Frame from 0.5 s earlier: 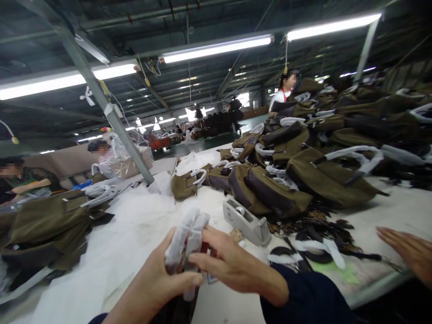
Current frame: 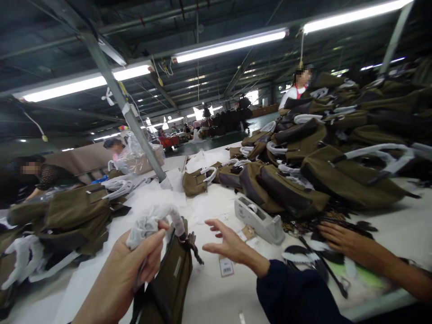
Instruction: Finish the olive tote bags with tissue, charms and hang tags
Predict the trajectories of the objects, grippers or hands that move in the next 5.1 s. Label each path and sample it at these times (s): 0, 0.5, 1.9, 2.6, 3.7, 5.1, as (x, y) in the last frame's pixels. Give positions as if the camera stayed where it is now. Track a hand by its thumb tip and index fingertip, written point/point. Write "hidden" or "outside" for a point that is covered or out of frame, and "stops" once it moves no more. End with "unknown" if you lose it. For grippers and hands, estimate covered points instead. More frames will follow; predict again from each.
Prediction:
olive tote bag with wrapped handles: (165, 279) (171, 294) (189, 270) stops
leopard-print charm with cord: (192, 243) (223, 274) (217, 284) (217, 280) (219, 281) (217, 277)
barcode hang tag with string: (226, 266) (226, 266) (226, 266) (235, 252) (237, 254) (237, 255)
left hand: (165, 230)/(165, 230) (146, 229)/(147, 234) (223, 266)/(222, 270) (222, 262)/(221, 271) (224, 264)/(222, 275) (219, 262)/(224, 261)
right hand: (204, 248)/(205, 224) (211, 289)/(212, 284) (224, 298)/(222, 291) (232, 260)/(228, 246) (251, 286)/(251, 286) (236, 287)/(242, 298)

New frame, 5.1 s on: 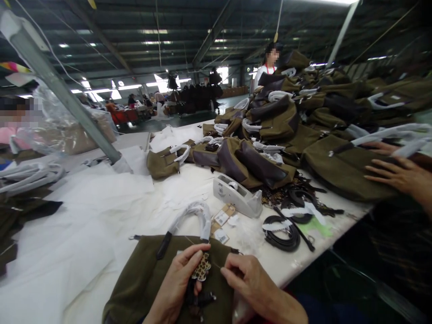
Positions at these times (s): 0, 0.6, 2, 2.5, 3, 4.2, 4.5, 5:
left hand: (204, 251)/(208, 248) (208, 254)/(211, 260) (207, 256)/(199, 255) (207, 256)/(201, 253) (208, 256)/(203, 254) (202, 251)/(200, 256) (199, 250)/(201, 255) (198, 259)/(200, 260)
right hand: (225, 272)/(231, 282) (193, 247)/(192, 250) (214, 259)/(215, 264) (214, 255)/(214, 261) (207, 256)/(207, 258) (207, 256)/(208, 260) (209, 254)/(208, 258) (211, 257)/(207, 258)

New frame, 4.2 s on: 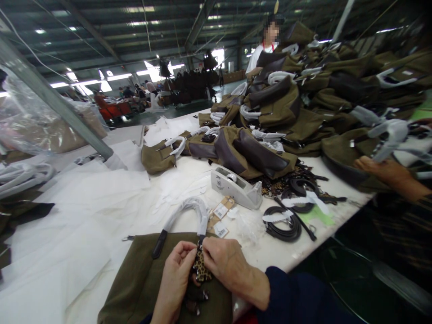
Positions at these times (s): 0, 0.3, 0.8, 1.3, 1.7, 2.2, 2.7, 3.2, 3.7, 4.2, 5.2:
leopard-print charm with cord: (201, 265) (203, 263) (205, 266) (203, 264) (210, 267) (210, 267) (207, 263) (209, 260) (210, 261) (213, 261) (218, 254)
left hand: (199, 248)/(198, 252) (196, 246)/(199, 251) (196, 254)/(199, 256) (194, 254)/(197, 256) (203, 249)/(201, 261) (204, 249)/(206, 253) (209, 237)/(211, 240) (211, 238)/(211, 239) (210, 240)/(208, 239) (212, 244)/(211, 242) (193, 227)/(194, 232)
right hand: (206, 251)/(207, 255) (208, 249)/(207, 253) (210, 252)/(205, 254) (208, 250)/(203, 249) (208, 252)/(201, 253) (207, 253)/(212, 257) (218, 243)/(216, 245) (210, 236)/(209, 234) (211, 235)/(208, 235) (208, 240)/(212, 239) (212, 234)/(225, 241)

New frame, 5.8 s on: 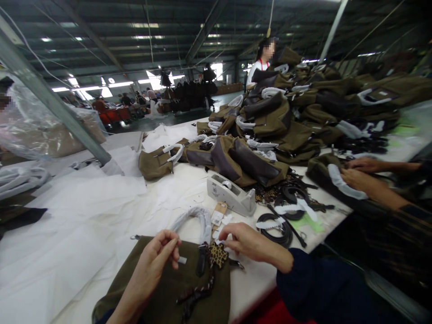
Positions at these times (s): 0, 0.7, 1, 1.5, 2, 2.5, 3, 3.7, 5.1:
leopard-print charm with cord: (217, 257) (217, 257) (217, 257) (217, 257) (217, 257) (217, 257) (217, 257) (211, 262) (201, 270)
left hand: (179, 236)/(179, 242) (173, 245)/(172, 251) (191, 237)/(193, 242) (205, 244)/(204, 245) (204, 241)/(202, 246) (204, 240)/(201, 248) (206, 240)/(203, 247) (207, 275)/(204, 278) (202, 286)/(205, 307)
right hand: (227, 244)/(221, 242) (225, 245)/(225, 250) (212, 235)/(217, 239) (209, 239)/(209, 239) (208, 238)/(206, 241) (205, 240)/(205, 245) (204, 242)/(205, 246) (219, 259)/(212, 252) (203, 273)/(208, 270)

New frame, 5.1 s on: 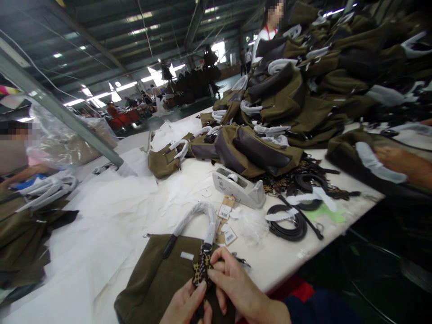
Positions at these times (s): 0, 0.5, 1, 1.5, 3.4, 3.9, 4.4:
leopard-print charm with cord: (203, 267) (202, 266) (201, 276) (194, 283) hidden hidden hidden
white tissue sheet: hidden hidden (191, 189) (191, 189) (183, 194) (194, 170) (219, 296)
left hand: (208, 280)/(214, 297) (203, 273)/(207, 281) (204, 284)/(205, 292) (203, 286)/(206, 297) unknown
right hand: (208, 268)/(214, 264) (209, 275)/(211, 268) (213, 247)/(220, 251) (204, 287)/(203, 289) (175, 188)/(178, 186) (216, 171)/(214, 177) outside

